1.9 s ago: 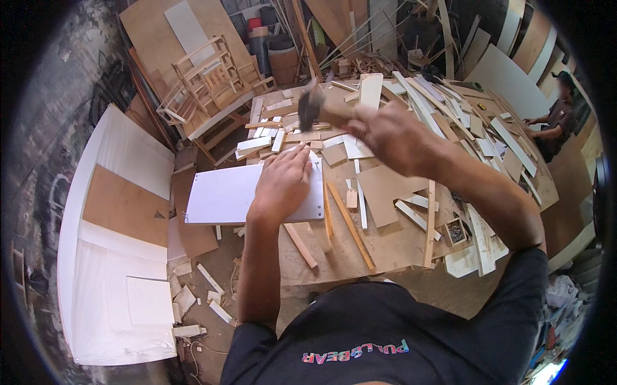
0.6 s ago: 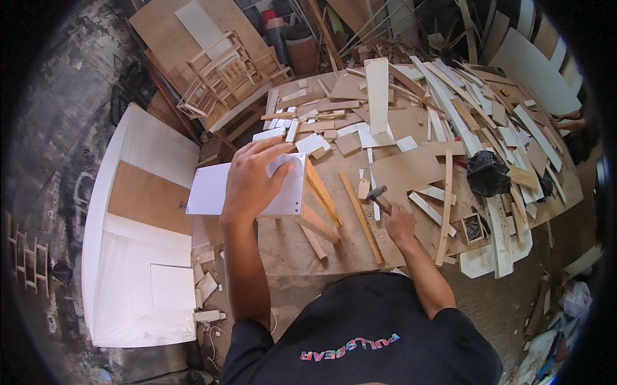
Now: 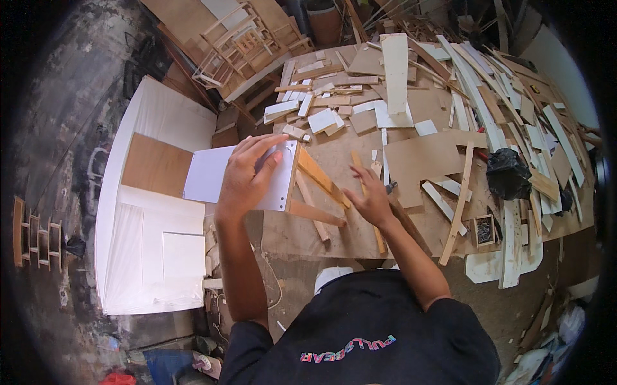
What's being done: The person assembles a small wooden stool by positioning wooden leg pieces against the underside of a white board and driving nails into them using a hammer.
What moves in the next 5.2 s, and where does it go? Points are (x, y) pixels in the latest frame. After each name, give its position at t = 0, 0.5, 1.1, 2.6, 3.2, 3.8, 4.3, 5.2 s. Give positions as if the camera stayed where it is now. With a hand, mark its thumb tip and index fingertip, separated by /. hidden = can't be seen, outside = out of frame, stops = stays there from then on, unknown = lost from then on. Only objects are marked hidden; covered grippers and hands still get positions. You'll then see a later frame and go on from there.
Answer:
stool with white top and wooden legs: (241, 176) (241, 173) (243, 170) stops
left hand: (277, 153)/(284, 135) (280, 155)/(284, 137) (283, 153)/(288, 134) (286, 142)/(290, 124) (283, 150)/(288, 130) (285, 142)/(292, 132) (285, 143)/(292, 132) (290, 139)/(298, 132)
right hand: (348, 191)/(355, 167) (298, 172)/(301, 142) (300, 165)/(303, 139) (321, 185)/(321, 166) (332, 192)/(336, 180) (330, 192)/(334, 179) (331, 189)/(334, 178) (399, 211)/(407, 198)

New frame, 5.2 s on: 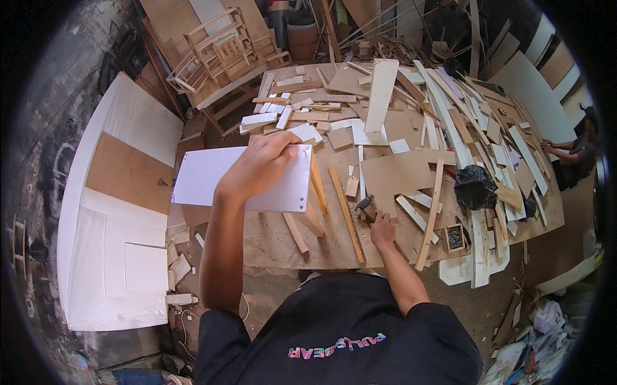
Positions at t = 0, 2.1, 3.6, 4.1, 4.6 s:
hammer with wooden handle: (372, 213) (328, 174) stops
right hand: (372, 224)/(380, 211) (320, 197)/(330, 179) (320, 193)/(331, 177) (316, 191)/(331, 176) (319, 189)/(331, 172)

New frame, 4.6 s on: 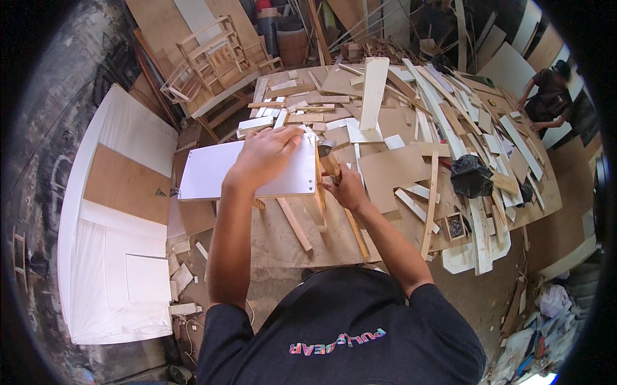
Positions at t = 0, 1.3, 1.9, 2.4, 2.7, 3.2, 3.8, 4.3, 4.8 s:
hammer with wooden handle: (330, 165) (312, 104) (315, 107) (325, 133) (332, 133) (364, 121) (370, 216) (380, 219) (377, 235)
left hand: (296, 137)/(298, 133) (300, 140)/(305, 138) (298, 141)/(306, 137) (299, 140)/(305, 136) (296, 140)/(303, 133) (294, 138)/(300, 125) (324, 208)/(329, 200) (350, 252)/(347, 246) (346, 254)/(346, 251)
right hand: (320, 185)/(331, 168) (360, 117)/(369, 116) (355, 117)/(365, 108) (355, 148)/(369, 143) (354, 146)/(364, 142) (363, 135)/(372, 135) (364, 225)/(368, 214) (370, 229)/(372, 215) (356, 244)/(362, 235)

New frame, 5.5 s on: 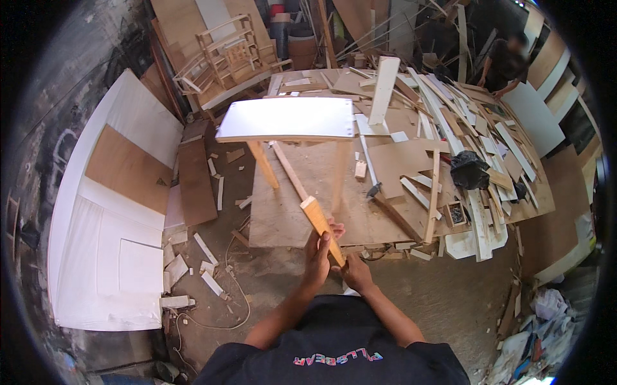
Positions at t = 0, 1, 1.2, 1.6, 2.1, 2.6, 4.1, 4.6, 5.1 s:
wooden leg piece: (324, 232) (237, 171) (227, 162) (224, 152) (222, 166) (218, 172) (403, 217) (409, 177) (404, 194)
wooden leg piece: (289, 170) (289, 170) (289, 170) (289, 170) (289, 170) (289, 170) (289, 170) (289, 170) (306, 196)
left hand: (327, 234)/(331, 219) (246, 176)/(244, 162) (250, 173)/(248, 157) (262, 176)/(258, 154) (263, 180)/(261, 161) (257, 186)/(257, 169) (354, 242)/(354, 236) (371, 223)/(370, 222) (327, 235)/(312, 232)
right hand: (333, 271)/(344, 259) (255, 205)/(261, 190) (258, 195)/(265, 177) (248, 148)/(245, 132) (248, 152)/(245, 140) (249, 152)/(248, 125) (388, 258)/(400, 247) (405, 212)/(408, 202) (356, 240)/(353, 230)

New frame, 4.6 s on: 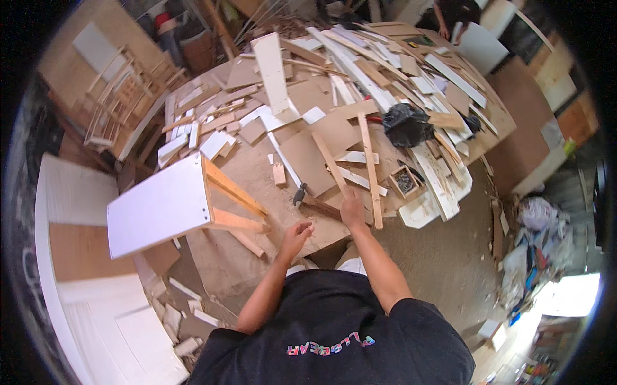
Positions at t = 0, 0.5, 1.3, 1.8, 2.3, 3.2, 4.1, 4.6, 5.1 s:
wooden leg piece: (333, 168) (329, 203) stops
wooden leg piece: (239, 236) (233, 230) (212, 283) (234, 322) (194, 304) (163, 255) (151, 261) (150, 260) (155, 265)
left hand: (311, 226)/(311, 223) (273, 252)/(259, 254) (234, 304)/(232, 290) (241, 321)/(221, 307) (185, 293)/(174, 292) (156, 242)/(148, 231) (156, 242)/(143, 227) stops
right hand: (345, 199)/(345, 187) (302, 251)/(295, 242) (254, 295)/(237, 276) (239, 314)/(223, 302) (224, 304)/(212, 281) (176, 249)/(165, 229) (140, 250)/(127, 241) (141, 250)/(130, 243) (144, 247)/(132, 243)

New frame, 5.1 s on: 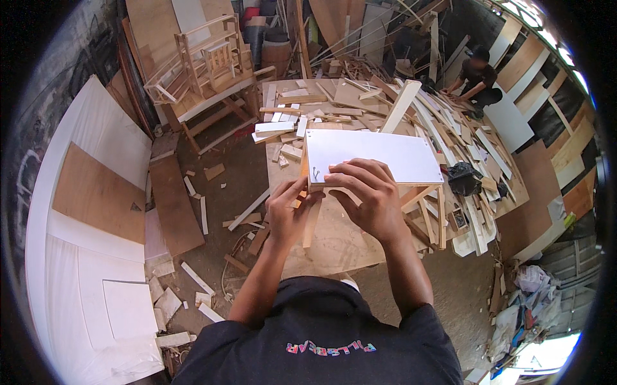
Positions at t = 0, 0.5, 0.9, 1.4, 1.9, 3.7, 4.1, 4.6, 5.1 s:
wooden leg piece: (311, 218) (308, 219) (308, 221) (310, 222) (310, 224) (354, 282) (329, 235) (311, 220) (311, 219)
left hand: (319, 195)/(310, 175) (313, 197)/(310, 175) (321, 199)/(311, 179) (320, 201)/(312, 179) (322, 202)/(312, 177) (287, 292)/(281, 283) (321, 244)/(305, 217) (305, 209)/(304, 189) (307, 195)/(305, 166)
right hand: (336, 189)/(331, 178) (338, 190)/(332, 181) (339, 191)/(332, 183) (340, 192)/(331, 183) (341, 192)/(334, 189) (365, 277)/(382, 252) (330, 228)/(341, 202) (314, 208)/(319, 191) (314, 209)/(318, 197)

